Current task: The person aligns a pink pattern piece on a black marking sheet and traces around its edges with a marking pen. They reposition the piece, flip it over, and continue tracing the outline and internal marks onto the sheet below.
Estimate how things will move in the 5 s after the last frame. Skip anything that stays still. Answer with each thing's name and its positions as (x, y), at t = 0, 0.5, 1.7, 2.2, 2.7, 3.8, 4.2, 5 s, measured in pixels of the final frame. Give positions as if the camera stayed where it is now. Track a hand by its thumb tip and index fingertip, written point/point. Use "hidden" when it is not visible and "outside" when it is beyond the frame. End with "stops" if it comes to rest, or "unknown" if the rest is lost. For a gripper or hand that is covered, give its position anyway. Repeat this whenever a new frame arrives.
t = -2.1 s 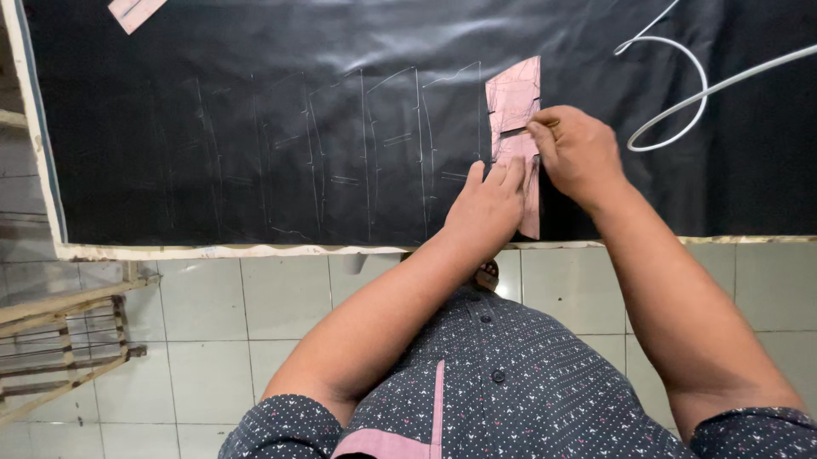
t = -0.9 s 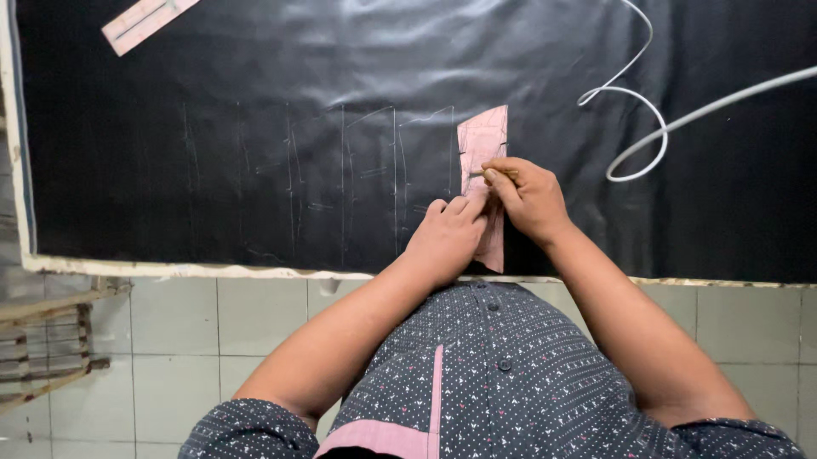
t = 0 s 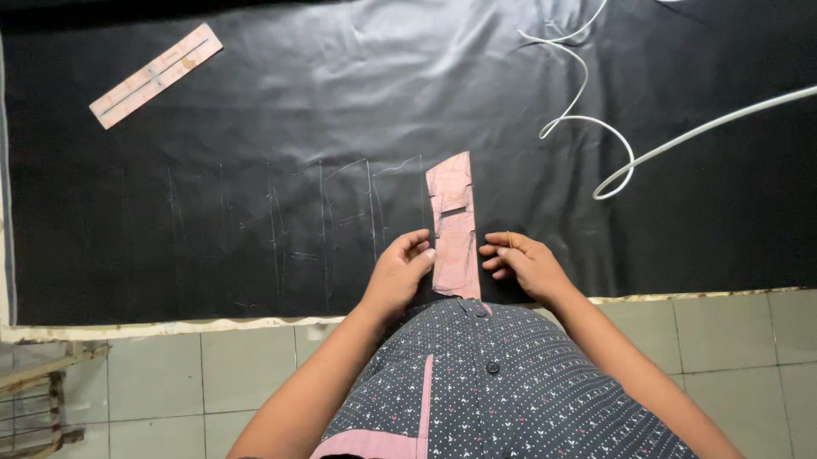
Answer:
pink slotted pattern piece: (454, 226) (539, 211) (593, 191) (601, 188) (596, 188) (588, 193) (631, 188) (594, 190)
thin yellow marking pen: (508, 241) (572, 222) (685, 110) (809, 79) (736, 125) (611, 205) (632, 203) (611, 205)
white looped cable: (619, 159) (619, 159) (619, 159) outside outside (763, 183) stops
left hand: (434, 250)/(431, 230) (528, 222)/(508, 209) (588, 219)/(566, 188) (592, 217)/(572, 187) (588, 216)/(567, 187) (581, 208)/(562, 188) (589, 197)/(598, 190) (571, 217)/(573, 184)
right hand: (503, 249)/(487, 238) (573, 229)/(552, 221) (704, 95)/(661, 112) outside/(812, 45) unknown

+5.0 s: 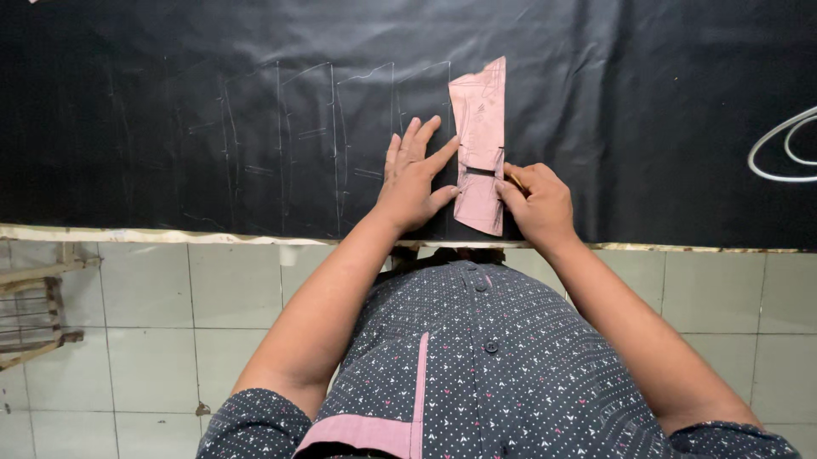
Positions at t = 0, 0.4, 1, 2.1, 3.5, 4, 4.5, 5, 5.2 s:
pink slotted pattern piece: (481, 150) (474, 155) (469, 161) (469, 160) (522, 152) stops
thin yellow marking pen: (516, 181) (511, 188) (508, 197) (509, 193) (487, 128) hidden hidden hidden hidden
left hand: (455, 195)/(458, 140) (448, 202)/(454, 146) (443, 206)/(449, 152) (439, 207)/(449, 152) (482, 221)/(476, 192) (505, 247)/(514, 223) (507, 240)/(516, 220) (510, 227)/(507, 203) (519, 215)/(513, 199)
right hand: (501, 185)/(503, 167) (498, 194)/(499, 172) (495, 207)/(493, 176) (491, 210)/(492, 176) (488, 145)/(484, 141) (439, 200)/(441, 198) (462, 196)/(461, 187) (478, 163)/(480, 158) (483, 140)/(490, 138)

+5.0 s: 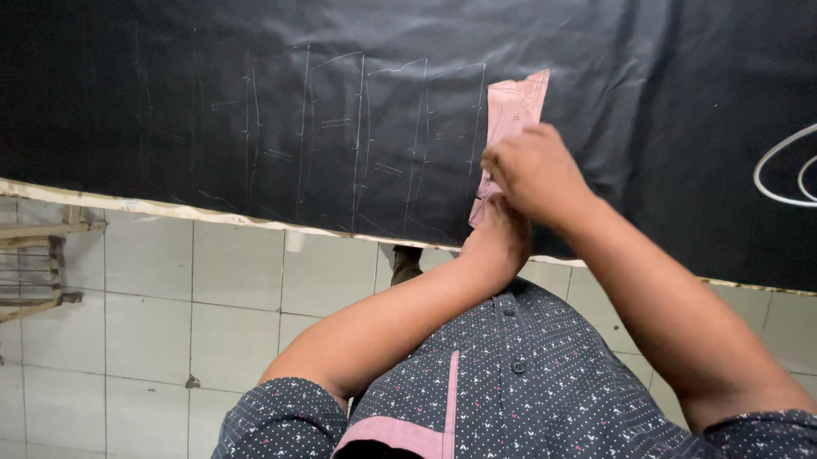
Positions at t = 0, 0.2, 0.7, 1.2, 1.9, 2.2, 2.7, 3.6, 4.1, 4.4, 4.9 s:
thin yellow marking pen: hidden hidden hidden (541, 77) (595, 71) (571, 153) (572, 176) (558, 257) (548, 272) (544, 254) (537, 225)
left hand: (513, 237)/(512, 212) (523, 226)/(519, 209) (536, 205)/(540, 193) (531, 220)/(545, 193) (539, 209)/(544, 196) (536, 212)/(543, 196) (518, 209)/(538, 174) (510, 228)/(537, 178) (507, 226)/(530, 184) (495, 221)/(520, 188) (489, 219)/(514, 169)
right hand: (487, 169)/(490, 164) (496, 145)/(503, 143) (504, 110)/(509, 107) (538, 70)/(543, 68) (595, 68)/(596, 68) (575, 152)/(578, 149) (571, 179)/(572, 174) (555, 264)/(554, 252) (548, 291)/(545, 273) (519, 278)/(512, 259) (522, 231)/(520, 223)

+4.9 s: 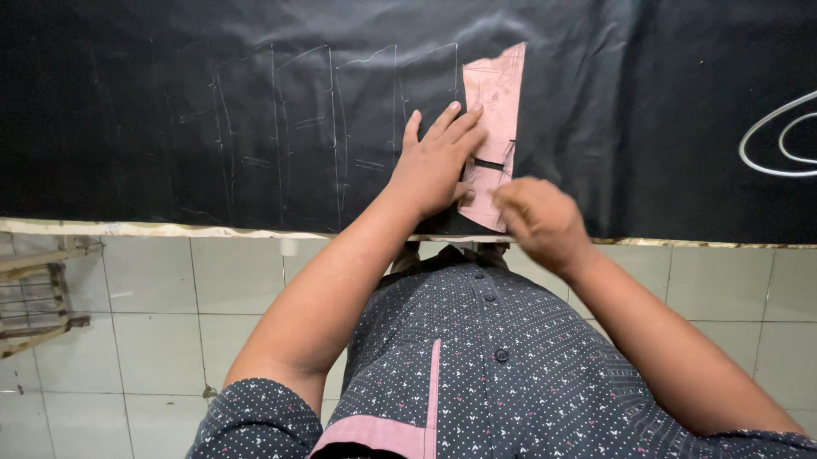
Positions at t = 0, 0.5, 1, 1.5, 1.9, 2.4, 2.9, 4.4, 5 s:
pink slotted pattern piece: (493, 140) (493, 140) (493, 140) (493, 140) (502, 140) (616, 178) (590, 146) (577, 149) (572, 143)
thin yellow marking pen: (514, 197) (504, 167) (503, 167) (524, 181) (549, 193) (625, 160) (607, 166) (612, 174) (609, 168)
left hand: (464, 196)/(485, 139) (467, 198)/(483, 130) (467, 200)/(484, 130) (467, 196)/(481, 129) (480, 174)/(453, 145) (556, 164)/(576, 145) (536, 183)/(549, 134) stops
right hand: (499, 205)/(495, 196) (504, 173)/(500, 166) (502, 174)/(498, 163) (537, 170)/(530, 170) (542, 175)/(522, 179) (612, 174)/(595, 177) (592, 168)/(598, 152) (595, 185)/(595, 158) (592, 182)/(593, 155)

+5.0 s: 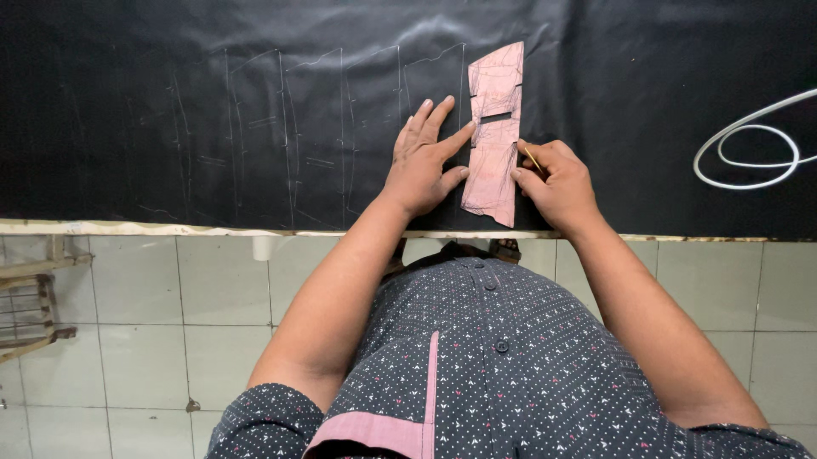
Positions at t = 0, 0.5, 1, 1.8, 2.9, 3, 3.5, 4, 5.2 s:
thin yellow marking pen: (532, 158) (528, 133) (510, 132) (479, 131) hidden hidden (510, 30) (541, 38) (542, 145)
left hand: (465, 176)/(474, 125) (501, 195)/(494, 165) (509, 239)/(517, 214) (514, 194)/(517, 168) (513, 172)/(516, 160) (512, 173)/(515, 161) (513, 173)/(515, 159) (513, 175)/(516, 163) (495, 181)/(513, 146)
right hand: (517, 172)/(517, 146) (517, 145)/(516, 136) (451, 183)/(454, 180) (480, 129)/(486, 127) (472, 54)/(478, 50) (473, 45)/(479, 41) (510, 21)/(516, 20) (542, 31)/(547, 33) (545, 155)/(544, 149)

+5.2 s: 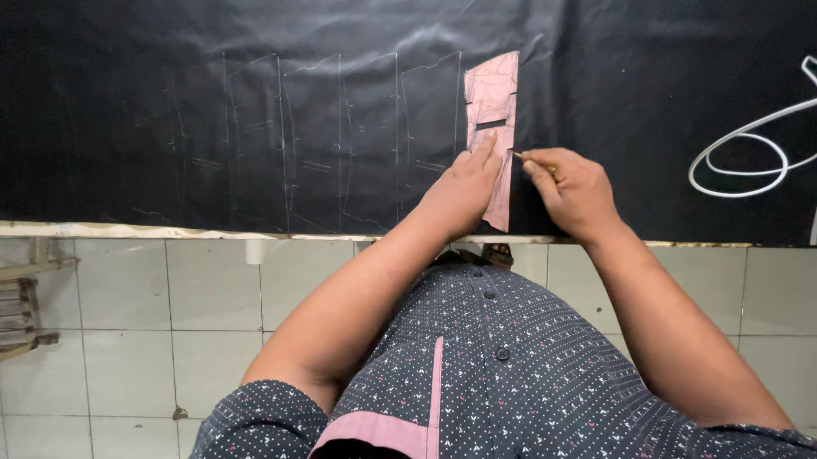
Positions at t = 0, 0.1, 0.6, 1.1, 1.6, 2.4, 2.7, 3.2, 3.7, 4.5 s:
thin yellow marking pen: (526, 157) (525, 182) (526, 245) (519, 242) (490, 229) (525, 153) (499, 120) (494, 118) (511, 115) (556, 122)
right hand: (529, 167)/(528, 161) (527, 191)/(525, 184) (526, 253)/(526, 243) (519, 248)/(520, 239) (493, 233)/(491, 222) (523, 155)/(522, 154) (503, 122)/(504, 119) (497, 119)/(499, 116) (509, 116)/(513, 112) (548, 133)/(536, 141)

